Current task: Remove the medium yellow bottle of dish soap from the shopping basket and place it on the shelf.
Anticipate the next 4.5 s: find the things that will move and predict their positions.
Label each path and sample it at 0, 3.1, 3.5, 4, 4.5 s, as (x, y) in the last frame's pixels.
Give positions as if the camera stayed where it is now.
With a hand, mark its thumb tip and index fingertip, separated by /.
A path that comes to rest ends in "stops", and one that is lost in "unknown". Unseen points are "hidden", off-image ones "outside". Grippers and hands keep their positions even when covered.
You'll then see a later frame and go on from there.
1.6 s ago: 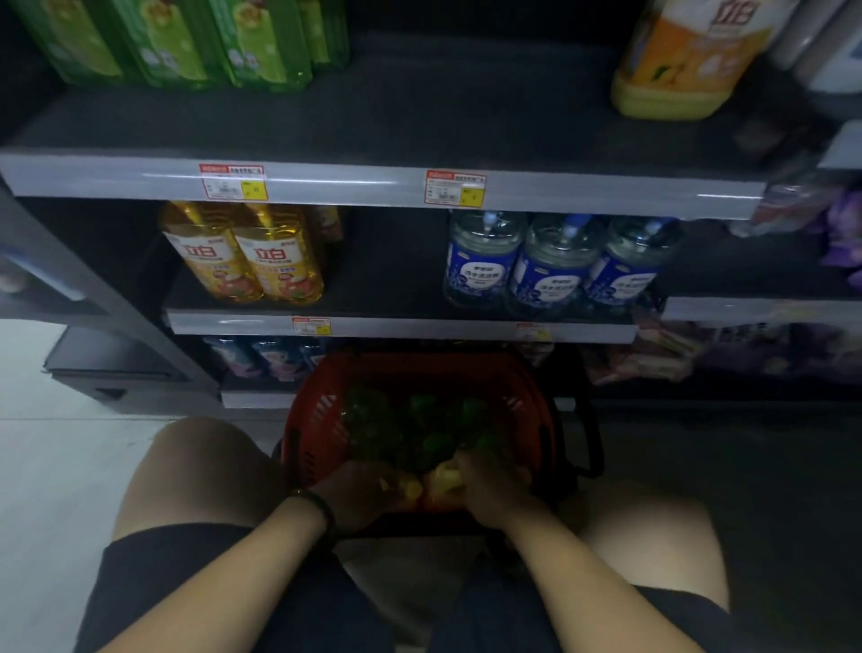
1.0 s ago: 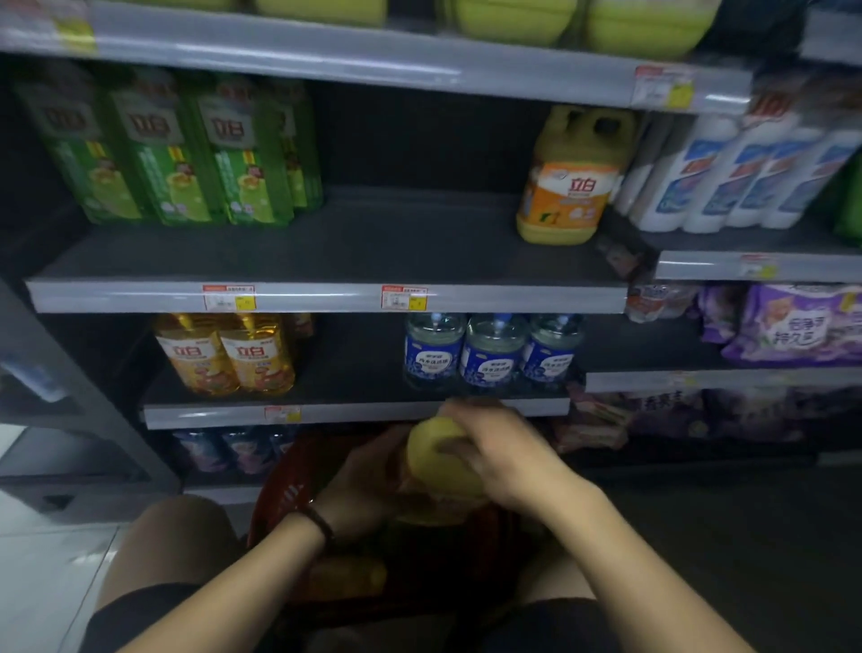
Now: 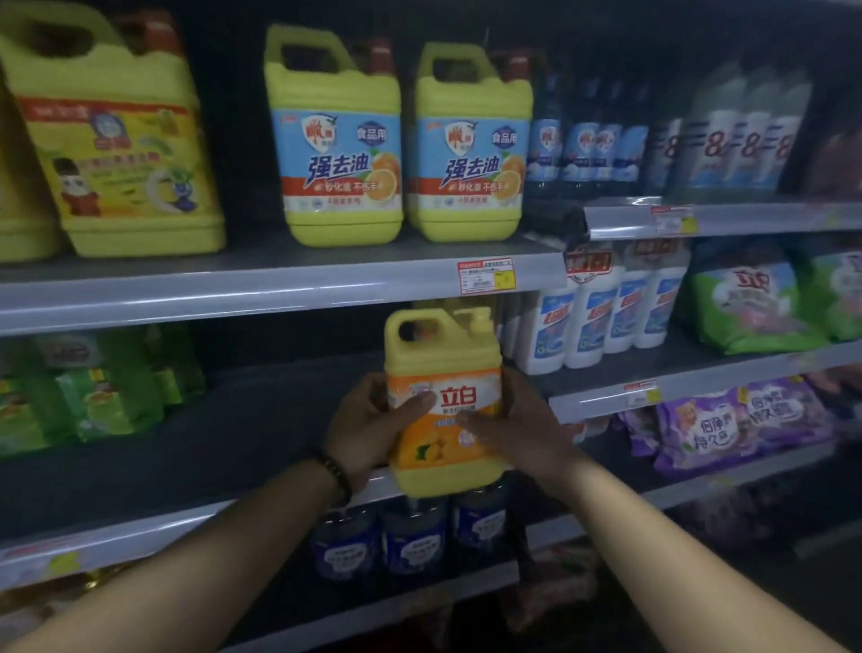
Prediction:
yellow dish soap jug with orange label: (444, 401) hidden (476, 360) stops
yellow dish soap jug with orange label: hidden outside outside outside (319, 438)
left hand: (430, 403)/(413, 387) outside outside outside (298, 440)/(295, 412)
right hand: (457, 414)/(469, 372) outside outside (269, 640)/(309, 556) (356, 430)/(364, 402)

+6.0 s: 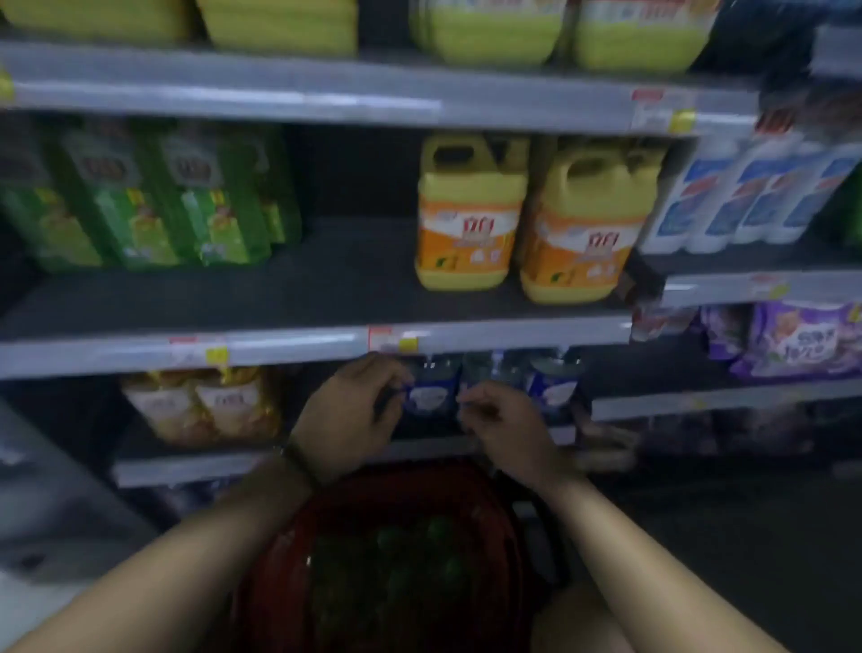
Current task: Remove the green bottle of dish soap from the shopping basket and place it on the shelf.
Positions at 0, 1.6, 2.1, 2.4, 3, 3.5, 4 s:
green dish soap pump bottle: hidden (453, 593) (436, 571) (413, 575) (279, 528) (75, 373) outside
left hand: (400, 394)/(407, 381) (332, 617)/(335, 595) unknown
right hand: (466, 410)/(459, 409) (454, 587)/(464, 561) (436, 565)/(448, 546) (422, 548)/(443, 538) (263, 441)/(289, 381) (84, 387)/(127, 339) (14, 268)/(57, 228)

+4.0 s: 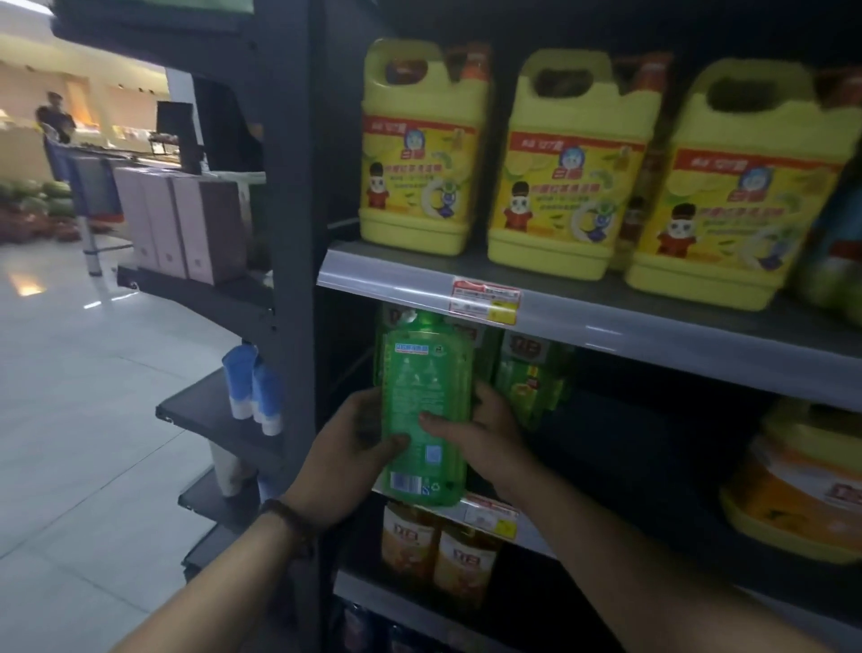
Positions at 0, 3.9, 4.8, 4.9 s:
green dish soap pump bottle: (424, 404) (383, 361) stops
green dish soap pump bottle: hidden outside (498, 582) (485, 545)
left hand: (400, 441)/(392, 400) outside (522, 616)/(498, 554) (498, 557)/(485, 517)
right hand: (416, 422)/(440, 390) outside (524, 634)/(518, 570) (505, 573)/(503, 531)

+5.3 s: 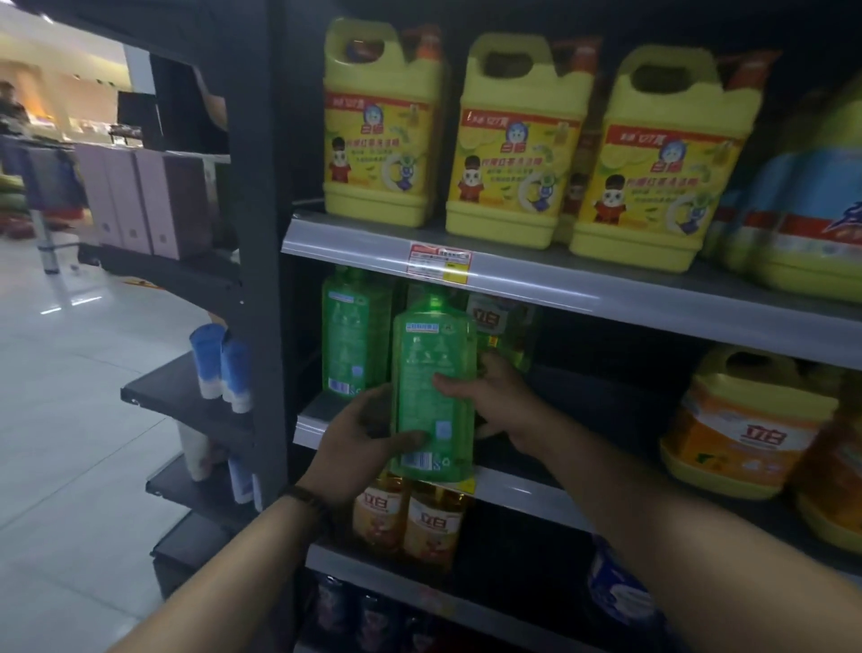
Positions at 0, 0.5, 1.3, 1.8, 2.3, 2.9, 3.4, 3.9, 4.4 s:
green dish soap pump bottle: (434, 388) (434, 354) (421, 362) stops
green dish soap pump bottle: hidden hidden hidden hidden outside outside outside outside (504, 593)
left hand: (426, 432)/(405, 388) (432, 406)/(407, 354) (416, 457)/(428, 436) unknown
right hand: (432, 377)/(442, 364) (431, 368)/(453, 340) (467, 411)/(474, 400) outside outside outside outside outside (552, 593)/(556, 517)

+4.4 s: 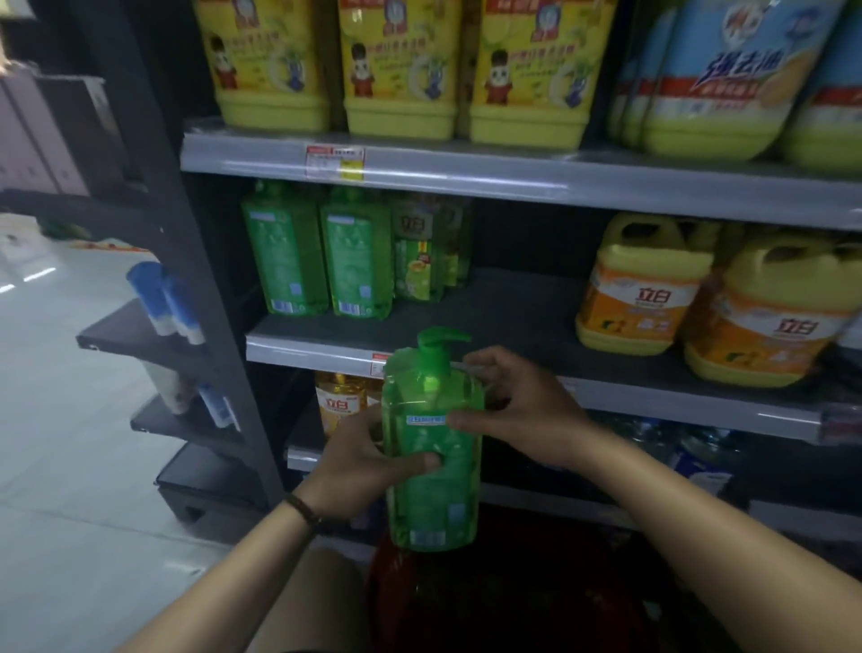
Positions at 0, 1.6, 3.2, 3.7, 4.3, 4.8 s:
green dish soap pump bottle: (434, 447) (423, 263) (431, 262) stops
green dish soap pump bottle: hidden hidden (434, 577) (428, 582) (443, 565) (487, 518)
left hand: (437, 458)/(425, 422) (426, 333)/(388, 266) unknown
right hand: (442, 423)/(456, 374) (432, 292)/(448, 266) (437, 587)/(446, 560) (431, 583)/(436, 560) (441, 569)/(454, 546) (483, 482)/(513, 473)

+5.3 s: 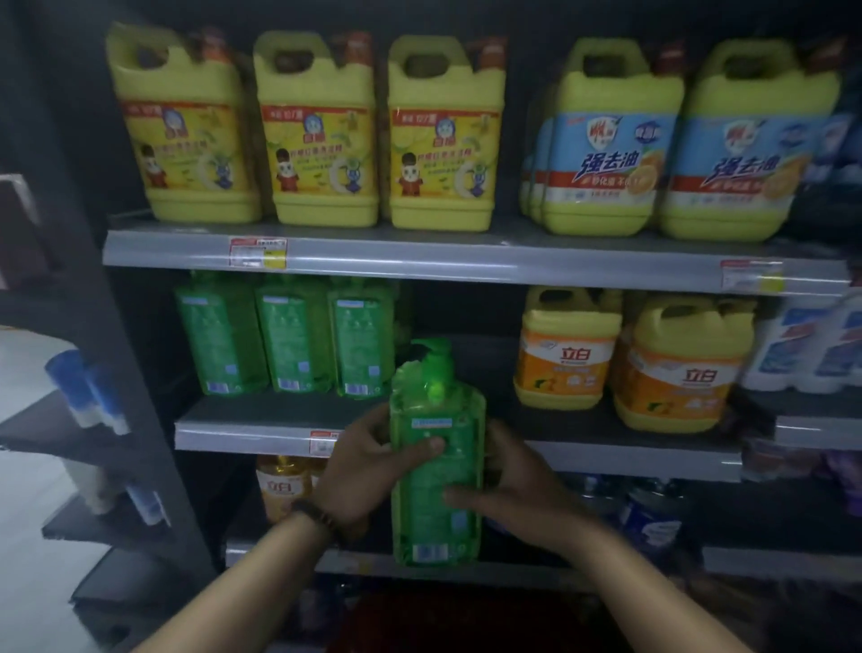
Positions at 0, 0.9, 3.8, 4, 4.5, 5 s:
green dish soap pump bottle: (436, 460) (429, 337) (428, 388) stops
green dish soap pump bottle: hidden hidden outside (454, 646) (451, 587) (428, 427)
left hand: (436, 448)/(429, 419) (426, 411)/(413, 367) outside outside/(426, 643) (439, 613)/(432, 546) (416, 413)/(417, 396)
right hand: (438, 489)/(455, 423) (435, 356)/(451, 323) (449, 648)/(460, 629) (450, 633)/(465, 617) (434, 531)/(466, 515) (427, 450)/(440, 399)

